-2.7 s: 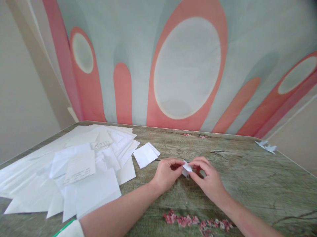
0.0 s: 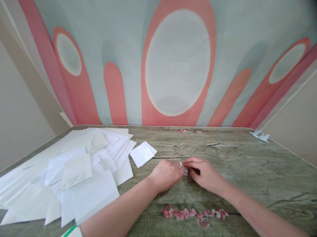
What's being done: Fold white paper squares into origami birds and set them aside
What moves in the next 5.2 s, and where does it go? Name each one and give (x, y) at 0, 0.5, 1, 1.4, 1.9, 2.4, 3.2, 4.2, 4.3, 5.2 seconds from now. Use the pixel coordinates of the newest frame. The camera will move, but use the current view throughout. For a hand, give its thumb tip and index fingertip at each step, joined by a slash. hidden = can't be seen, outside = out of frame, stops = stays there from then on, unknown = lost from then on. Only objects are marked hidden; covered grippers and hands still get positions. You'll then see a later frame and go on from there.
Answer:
left hand: (179, 172)/(180, 173) (178, 170)/(177, 170) (178, 170)/(177, 170) (180, 172)/(178, 171) (183, 174)/(181, 173) (185, 175)/(182, 175) (180, 171)/(179, 171) (175, 167)/(176, 167) (177, 171)/(176, 170) (175, 172)/(179, 169)
right hand: (193, 170)/(182, 169) (188, 170)/(181, 170) (186, 171)/(179, 169) (185, 170)/(180, 169) (186, 171)/(179, 170) (186, 171)/(182, 173) (186, 170)/(181, 171) (183, 166)/(179, 166) stops

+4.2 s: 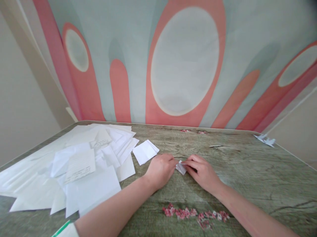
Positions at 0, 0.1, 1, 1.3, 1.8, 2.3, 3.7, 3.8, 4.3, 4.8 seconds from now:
left hand: (178, 166)/(178, 166) (179, 170)/(178, 170) (177, 172)/(180, 169) (181, 174)/(183, 167) (180, 182)/(183, 168) (183, 184)/(186, 169) (178, 175)/(185, 173) (177, 172)/(183, 170) (177, 171)/(182, 162) (176, 169)/(182, 162)
right hand: (186, 166)/(181, 165) (186, 166)/(181, 165) (186, 165)/(180, 164) (187, 165)/(182, 165) (186, 165)/(182, 165) (186, 165)/(181, 165) (190, 171)/(181, 164) stops

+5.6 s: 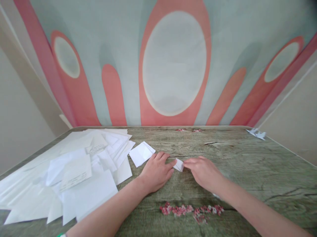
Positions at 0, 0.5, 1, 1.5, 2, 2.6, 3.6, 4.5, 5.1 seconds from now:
left hand: (174, 170)/(178, 161) (174, 169)/(177, 162) (175, 171)/(177, 165) (172, 163)/(172, 164) (173, 165)/(174, 166) (178, 173)/(179, 167) (175, 172)/(176, 171) stops
right hand: (192, 168)/(182, 170) (179, 167)/(181, 163) (179, 172)/(178, 165) (180, 165)/(181, 170) (182, 165)/(180, 167) (180, 171)/(178, 172) (186, 168)/(181, 169) (186, 173)/(181, 174) (185, 173)/(181, 174)

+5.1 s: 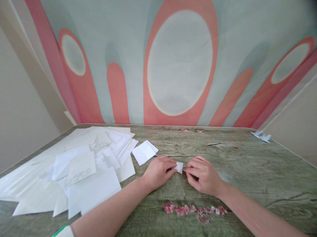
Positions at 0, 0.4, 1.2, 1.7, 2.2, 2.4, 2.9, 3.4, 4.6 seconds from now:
left hand: (177, 171)/(180, 168) (177, 170)/(180, 169) (177, 171)/(180, 168) (174, 170)/(179, 160) (174, 169)/(179, 158) (174, 168)/(179, 159) (173, 169)/(180, 161) stops
right hand: (188, 173)/(184, 174) (188, 173)/(183, 174) (184, 174)/(181, 174) (182, 173)/(182, 175) (179, 173)/(180, 174) (179, 174)/(179, 172) (188, 164)/(185, 166) (184, 163)/(182, 168) (180, 165)/(179, 166)

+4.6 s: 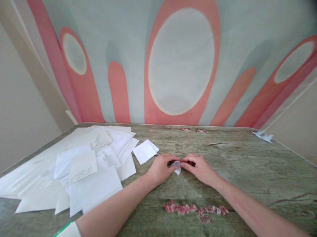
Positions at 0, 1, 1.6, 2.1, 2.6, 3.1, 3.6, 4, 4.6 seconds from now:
left hand: (177, 167)/(181, 162) (178, 169)/(183, 162) (178, 167)/(182, 163) (176, 167)/(182, 162) (177, 166)/(183, 163) (177, 167)/(182, 162) (181, 164)/(186, 160) (181, 164)/(187, 160) (181, 162)/(184, 160)

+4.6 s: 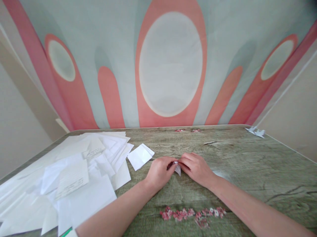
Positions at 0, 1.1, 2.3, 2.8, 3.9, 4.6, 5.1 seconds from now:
right hand: (179, 164)/(178, 165) (186, 165)/(180, 165) (181, 166)/(180, 165) (181, 165)/(179, 164) (180, 165)/(179, 165) (180, 162)/(179, 164) (180, 161)/(178, 165)

